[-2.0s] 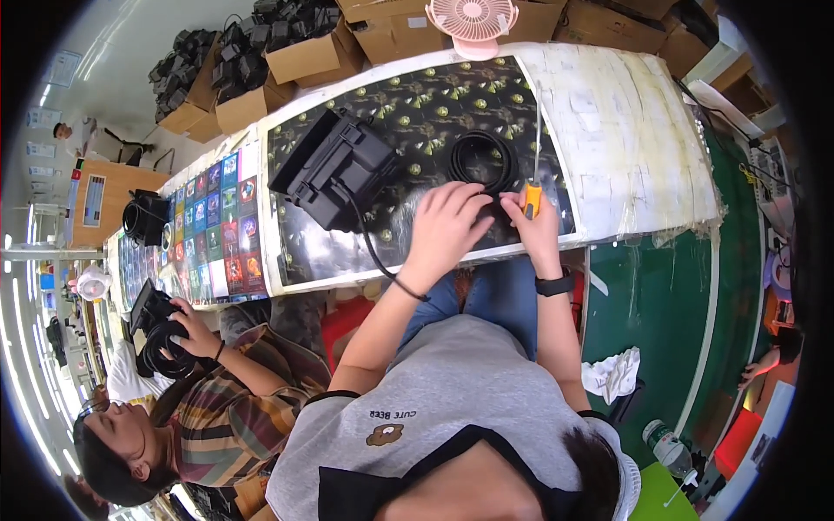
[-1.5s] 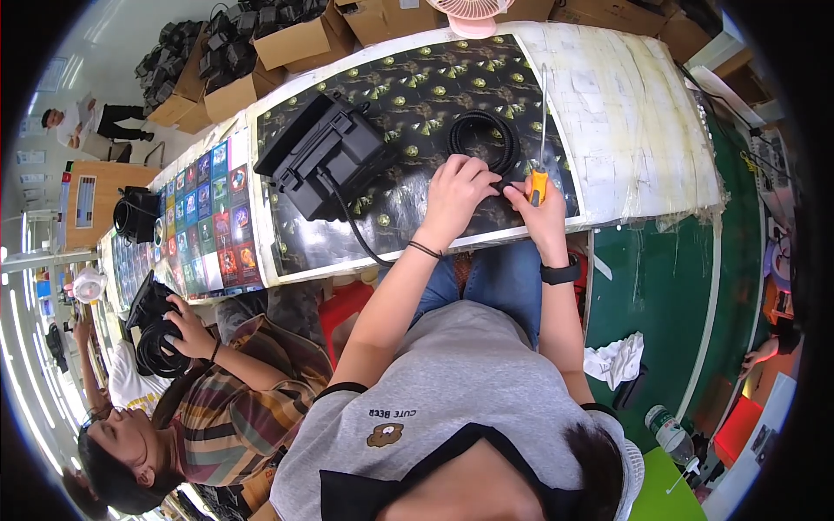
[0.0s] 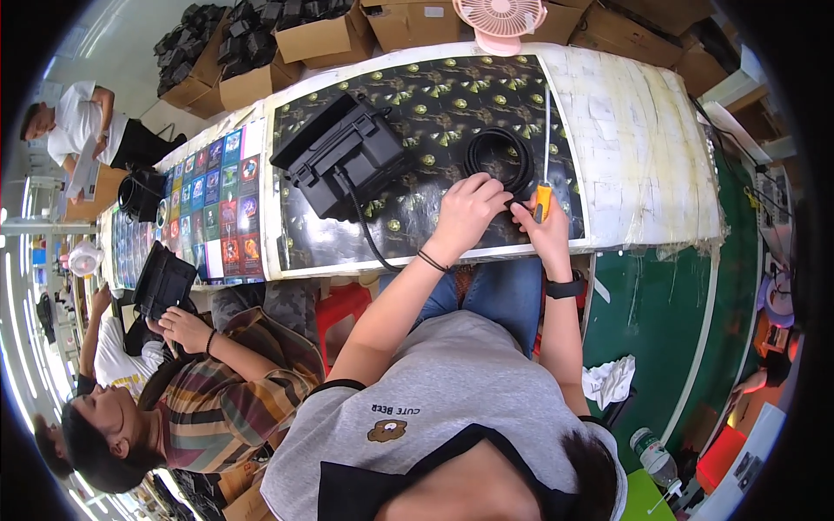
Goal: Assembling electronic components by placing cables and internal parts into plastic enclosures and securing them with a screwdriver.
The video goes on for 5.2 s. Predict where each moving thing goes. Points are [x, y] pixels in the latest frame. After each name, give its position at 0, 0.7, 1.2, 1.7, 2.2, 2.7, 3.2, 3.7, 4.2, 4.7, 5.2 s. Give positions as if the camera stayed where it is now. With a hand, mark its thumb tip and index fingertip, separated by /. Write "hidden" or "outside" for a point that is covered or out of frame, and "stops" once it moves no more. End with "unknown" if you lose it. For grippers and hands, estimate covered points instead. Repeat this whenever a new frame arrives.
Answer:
orange-handled screwdriver: [545, 176] [521, 175] [551, 167] [508, 185] [509, 186] [529, 172] [521, 171] [532, 174] [586, 172] [575, 173] [576, 170]
coiled black cable: [499, 162] [497, 156] [499, 157] [495, 160] [497, 159] [498, 157] [487, 159] [495, 161] [491, 123] [326, 137] [327, 138]
left hand: [495, 206]/[502, 194] [506, 202]/[506, 192] [505, 204]/[505, 194] [512, 202]/[509, 196] [508, 205]/[506, 197] [507, 203]/[511, 191] [525, 228]/[531, 218] [481, 198]/[485, 167] [496, 195]/[504, 163] [359, 162]/[338, 131] [355, 154]/[336, 133]
right hand: [510, 204]/[525, 204] [522, 203]/[525, 191] [518, 198]/[532, 192] [523, 208]/[535, 203] [522, 214]/[525, 204] [518, 205]/[527, 200] [536, 225]/[548, 226] [510, 210]/[526, 198] [561, 180]/[551, 177] [552, 184]/[546, 186] [551, 186]/[545, 189]

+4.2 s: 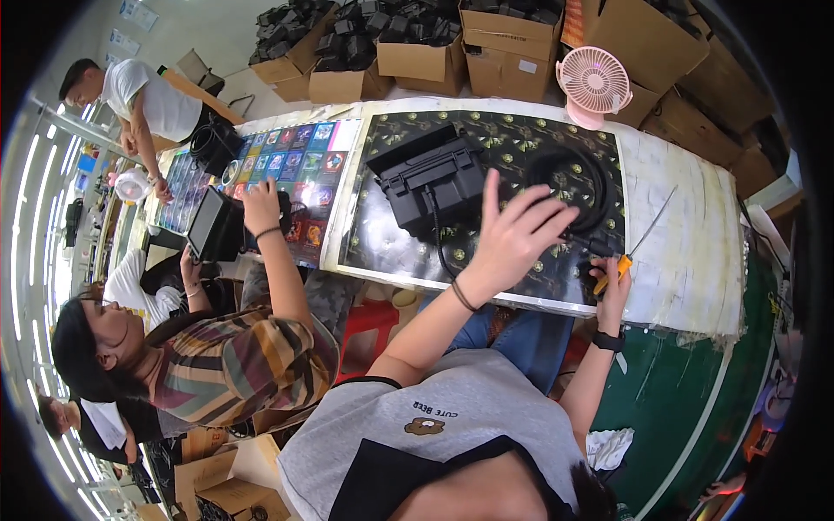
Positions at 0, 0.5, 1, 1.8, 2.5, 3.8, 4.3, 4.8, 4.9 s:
orange-handled screwdriver: [633, 251] [624, 250] [625, 247] [601, 213] [536, 211] [531, 216] [534, 217] [564, 214] [563, 203]
coiled black cable: [568, 188] [427, 157] [428, 158] [427, 156] [427, 154] [431, 159] stops
left hand: [556, 251]/[571, 225] [449, 188]/[440, 155] [447, 180]/[437, 156] [449, 136]/[431, 118] [446, 135]/[424, 122] [441, 139]/[419, 125] [444, 138]/[444, 124] [475, 175]/[471, 156] [474, 169]/[471, 149]
right hand: [610, 253]/[602, 249] [603, 255]/[597, 256] [601, 257]/[595, 258] [584, 233]/[578, 236] [543, 230]/[555, 231] [540, 235]/[550, 234] [543, 235]/[553, 232] [546, 234]/[558, 228] [550, 228]/[559, 219]

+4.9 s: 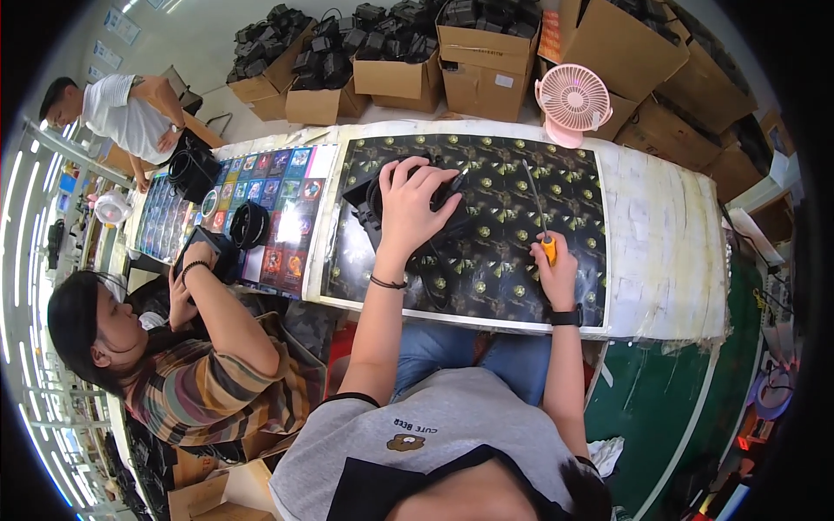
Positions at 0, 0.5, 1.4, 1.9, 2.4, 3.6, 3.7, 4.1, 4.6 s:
orange-handled screwdriver: [543, 224] [515, 232] [504, 242] [520, 233] [526, 227] [568, 214] [586, 221] [736, 414] [721, 434]
black plastic enclosure: [410, 219] [410, 219] [412, 223] [416, 207] [430, 206] [332, 187] [330, 185] [353, 185] [346, 194]
coiled black cable: [405, 193] [410, 172] [398, 186] [371, 166] [370, 169] [276, 189] [274, 187] [284, 193] [284, 193]
left hand: [453, 197]/[450, 177] [440, 151]/[414, 144] [422, 177]/[409, 147] [358, 150]/[339, 138] [383, 172]/[354, 148] [299, 172]/[247, 189] [298, 175]/[248, 191] [338, 202]/[310, 194] [484, 262]/[491, 246]
right hand: [530, 250]/[540, 240] [529, 247]/[541, 234] [518, 259]/[525, 243] [524, 256]/[532, 241] [537, 248]/[547, 234] [551, 233]/[562, 226] [563, 234]/[578, 232] [727, 393]/[729, 392] [713, 423]/[715, 423]

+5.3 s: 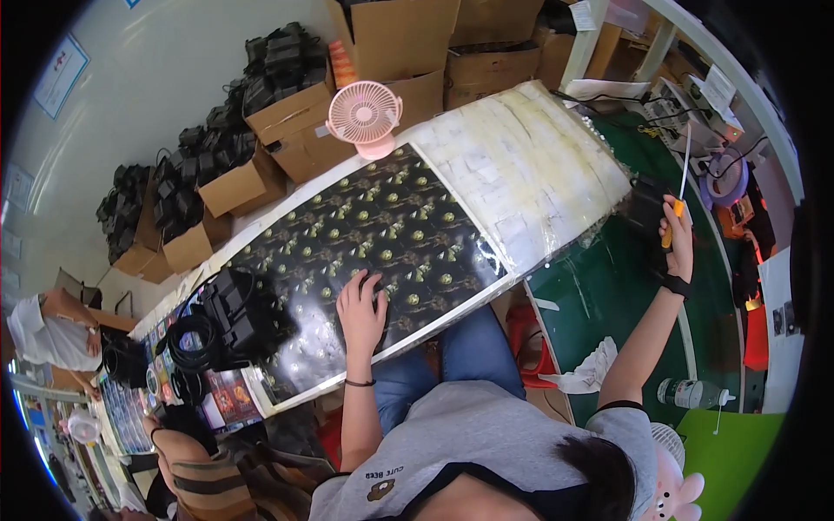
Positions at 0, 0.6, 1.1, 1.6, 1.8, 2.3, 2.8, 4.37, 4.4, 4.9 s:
orange-handled screwdriver: [680, 195] [380, 270] [455, 254] [456, 240] [457, 235] [496, 233] [499, 235] [481, 235] [479, 233] [474, 223]
black plastic enclosure: [649, 211] [431, 271] [372, 300] [398, 286] [398, 283] [415, 268] [415, 272] [409, 275] stops
coiled black cable: hidden [411, 261] [367, 303] [403, 291] [394, 294] [302, 274] stops
white battery with red wires: hidden [423, 252] [379, 298] [416, 278] [419, 281] [370, 377] [375, 370] [415, 309] [415, 309] hidden
left hand: [378, 300]/[372, 284] [339, 308]/[340, 299] [310, 312]/[329, 304] [366, 312]/[340, 283] [381, 303]/[362, 271] [297, 312]/[269, 312] [402, 369]/[381, 322] [400, 354]/[384, 336] [404, 352]/[387, 332] [414, 334]/[390, 323]
right hand: [672, 210]/[672, 204] [402, 274]/[398, 267] [437, 286]/[433, 282] [460, 266]/[458, 264] [450, 260]/[450, 257] [477, 271]/[480, 260] [477, 270]/[484, 258] [465, 279]/[474, 260] [463, 279]/[472, 260] [455, 272]/[469, 240]

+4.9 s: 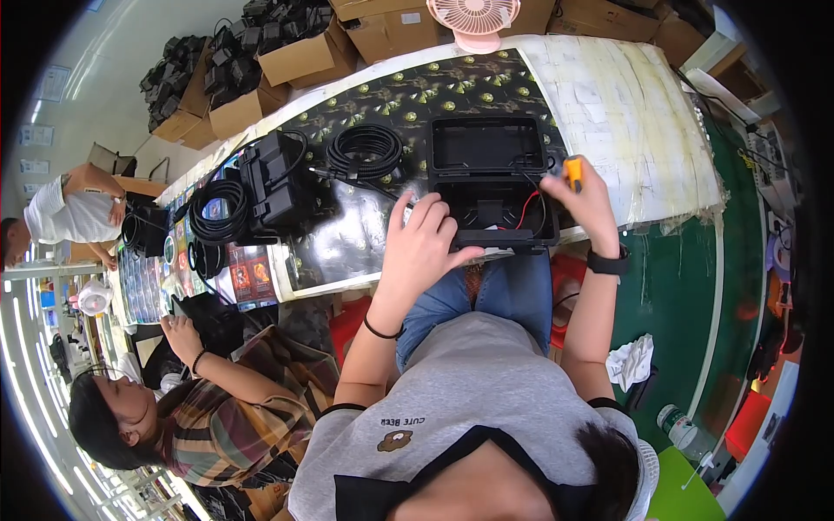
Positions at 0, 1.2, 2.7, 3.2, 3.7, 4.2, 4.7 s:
orange-handled screwdriver: [571, 156] [606, 165] [577, 181] [601, 175] [506, 77] [493, 85] [487, 65]
black plastic enclosure: [491, 184] [489, 185] [487, 177] [487, 177] [481, 173] [485, 164] [478, 160]
left hand: [473, 253]/[451, 232] [489, 241]/[497, 238] [462, 209]/[442, 182] [460, 207]/[442, 180] [462, 204]/[445, 177] [469, 120]/[467, 113] [457, 107]/[454, 103]
right hand: [535, 200]/[559, 173] [549, 186]/[579, 191] [551, 197]/[568, 210] [541, 194]/[566, 201] [525, 103]/[544, 99] [518, 109]/[534, 105] [501, 90]/[519, 91]

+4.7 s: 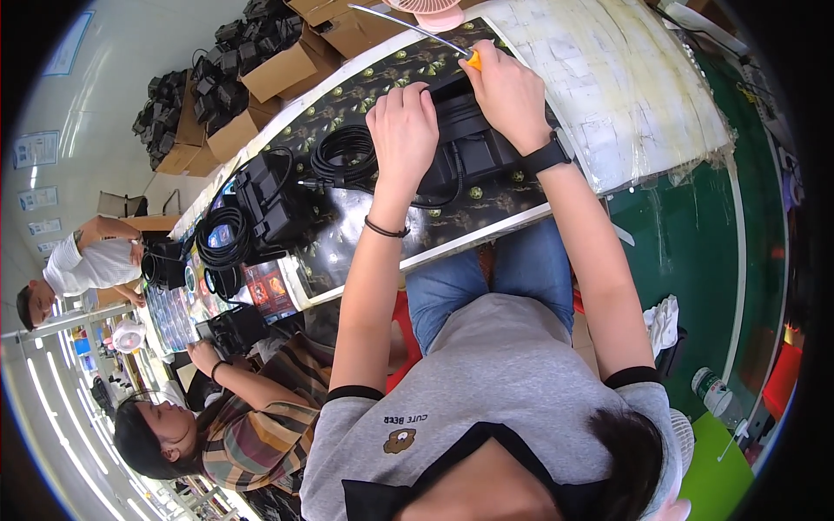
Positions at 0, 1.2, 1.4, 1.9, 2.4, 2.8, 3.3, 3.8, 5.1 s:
orange-handled screwdriver: [446, 42] [524, 156] [522, 171] [513, 162] [501, 164] [500, 166] [499, 165] [498, 163] [471, 173]
black plastic enclosure: [459, 141] [443, 102] [446, 99] [447, 92] [440, 104] [439, 104] stops
left hand: [424, 92]/[422, 88] [442, 95]/[420, 75] [447, 100]/[423, 69] [445, 91]/[422, 67] [407, 94]/[378, 77] [408, 97]/[378, 80] [415, 104]/[402, 98] [413, 105]/[403, 98] [410, 103]/[398, 102]
right hand: [466, 64]/[485, 60] [532, 177]/[542, 162] [539, 201]/[545, 176] [533, 199]/[531, 163] [530, 205]/[526, 173] [529, 201]/[523, 175] [527, 200]/[524, 172] [535, 196]/[521, 176] [508, 221]/[496, 188]

